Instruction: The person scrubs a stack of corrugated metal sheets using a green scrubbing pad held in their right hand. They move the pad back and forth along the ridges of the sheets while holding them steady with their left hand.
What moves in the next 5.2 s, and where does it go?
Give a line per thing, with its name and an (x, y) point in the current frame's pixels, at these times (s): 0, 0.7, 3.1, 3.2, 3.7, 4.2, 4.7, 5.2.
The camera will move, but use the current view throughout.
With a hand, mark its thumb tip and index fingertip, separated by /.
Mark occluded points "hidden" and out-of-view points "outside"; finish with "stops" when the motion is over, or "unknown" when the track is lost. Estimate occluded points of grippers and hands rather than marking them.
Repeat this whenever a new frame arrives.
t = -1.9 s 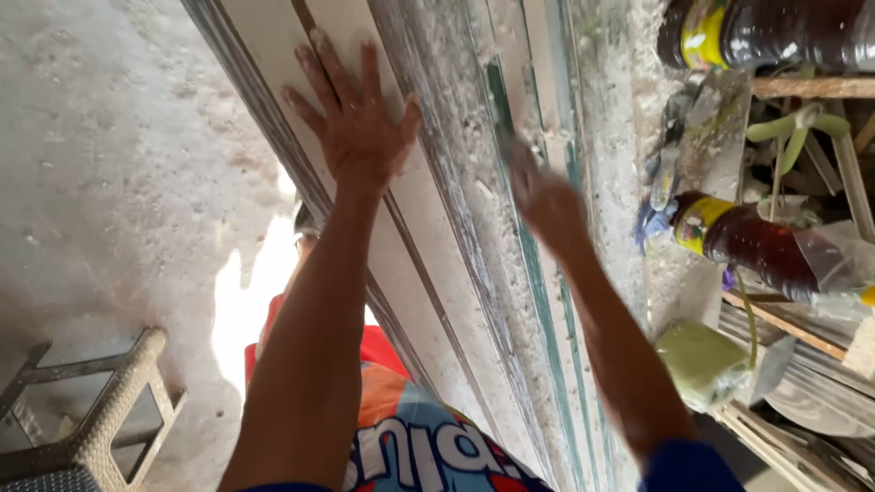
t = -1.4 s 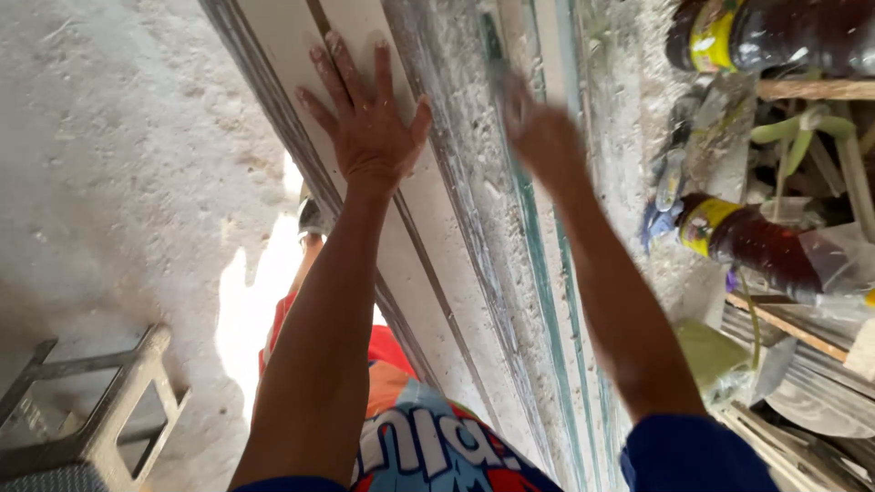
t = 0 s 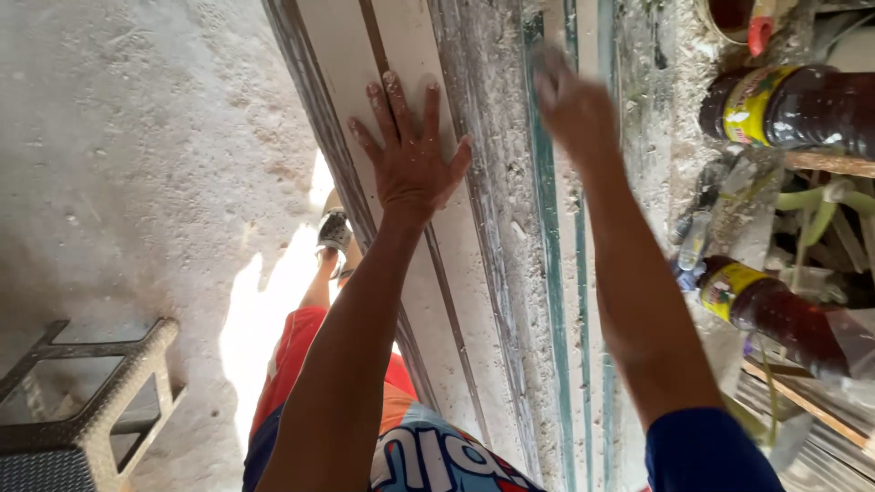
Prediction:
small dark green scrubbing pad: (547, 61) (564, 381) (559, 418) (561, 416) (537, 164) (580, 456) (618, 352) (607, 192)
right hand: (537, 82)/(552, 58) (560, 399)/(566, 380) (551, 427)/(548, 425) (556, 426)/(557, 422) (540, 217)/(544, 212) (572, 456)/(580, 445) (604, 373)/(616, 354) (606, 222)/(611, 201)

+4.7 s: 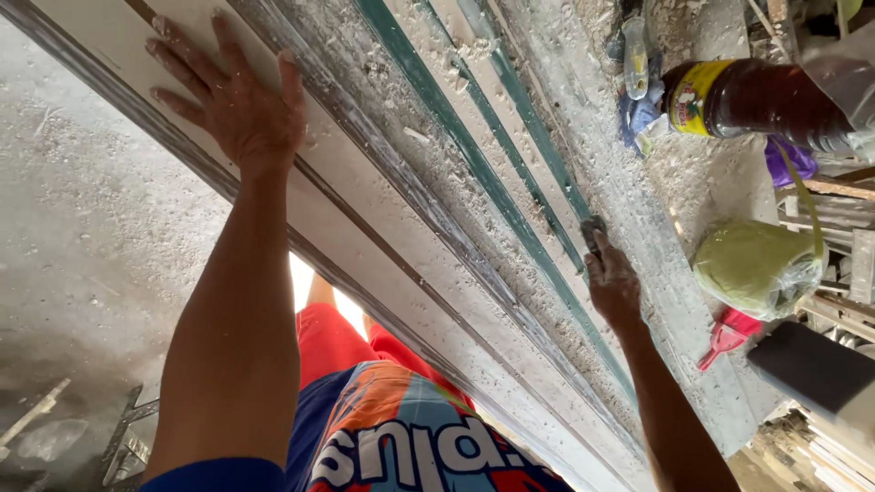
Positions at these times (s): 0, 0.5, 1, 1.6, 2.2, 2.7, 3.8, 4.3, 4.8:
small dark green scrubbing pad: (593, 230) (490, 56) (467, 8) (495, 71) (513, 83) (513, 89) outside outside (470, 2)
left hand: (288, 51)/(214, 16) (290, 62)/(216, 23) (291, 63)/(222, 26) (290, 61)/(218, 25) (292, 64)/(220, 30) (291, 63)/(220, 29) (287, 63)/(220, 29) (291, 64)/(221, 27) (304, 70)/(234, 29)
right hand: (585, 257)/(594, 232) (503, 91)/(503, 65) (481, 44)/(479, 14) (497, 86)/(489, 61) (517, 101)/(510, 73) (510, 108)/(506, 78) outside (460, 21)/outside (466, 30)/(470, 5)

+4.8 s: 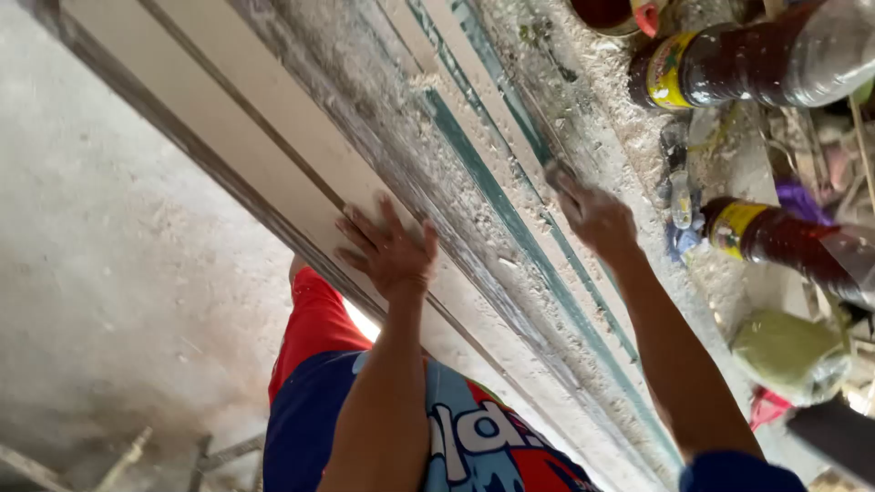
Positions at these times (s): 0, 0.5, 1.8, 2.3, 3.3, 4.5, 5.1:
small dark green scrubbing pad: (556, 172) (561, 187) (452, 16) outside outside outside (576, 141)
left hand: (431, 224)/(381, 196) (406, 139)/(373, 73) (403, 114)/(395, 48) stops
right hand: (554, 194)/(554, 171) (555, 199)/(553, 173) (462, 48)/(460, 22) (444, 20)/outside (431, 3)/outside outside (564, 183)/(567, 151)

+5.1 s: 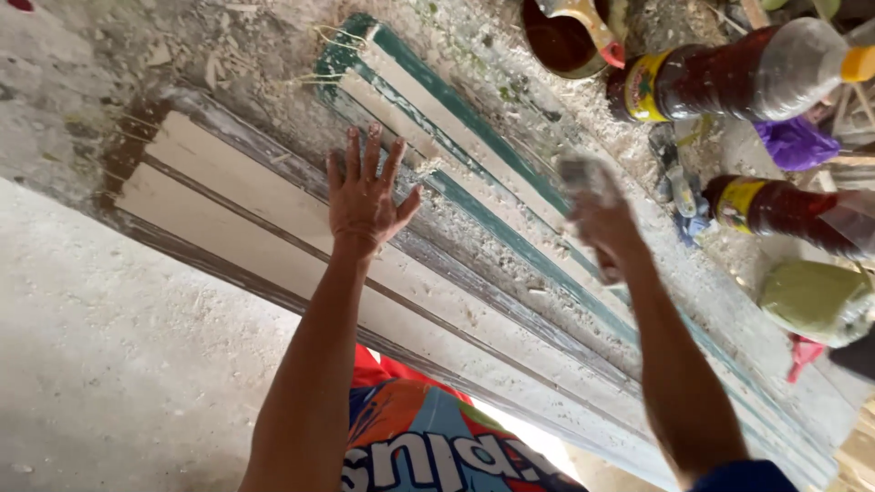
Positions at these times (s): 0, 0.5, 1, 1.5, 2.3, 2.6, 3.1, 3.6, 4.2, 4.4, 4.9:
small dark green scrubbing pad: (577, 174) (437, 69) (599, 267) (591, 266) (564, 243) (518, 203) (516, 204) (482, 166) (515, 201) (505, 195) (508, 193)
right hand: (575, 215)/(570, 182) (462, 85)/(447, 69) (601, 289)/(602, 263) (596, 286)/(589, 267) (574, 269)/(569, 248) (535, 231)/(526, 210) (531, 230)/(523, 209) (500, 192)/(492, 172) (524, 225)/(517, 201) (516, 217)/(508, 196) (514, 213)/(506, 191)

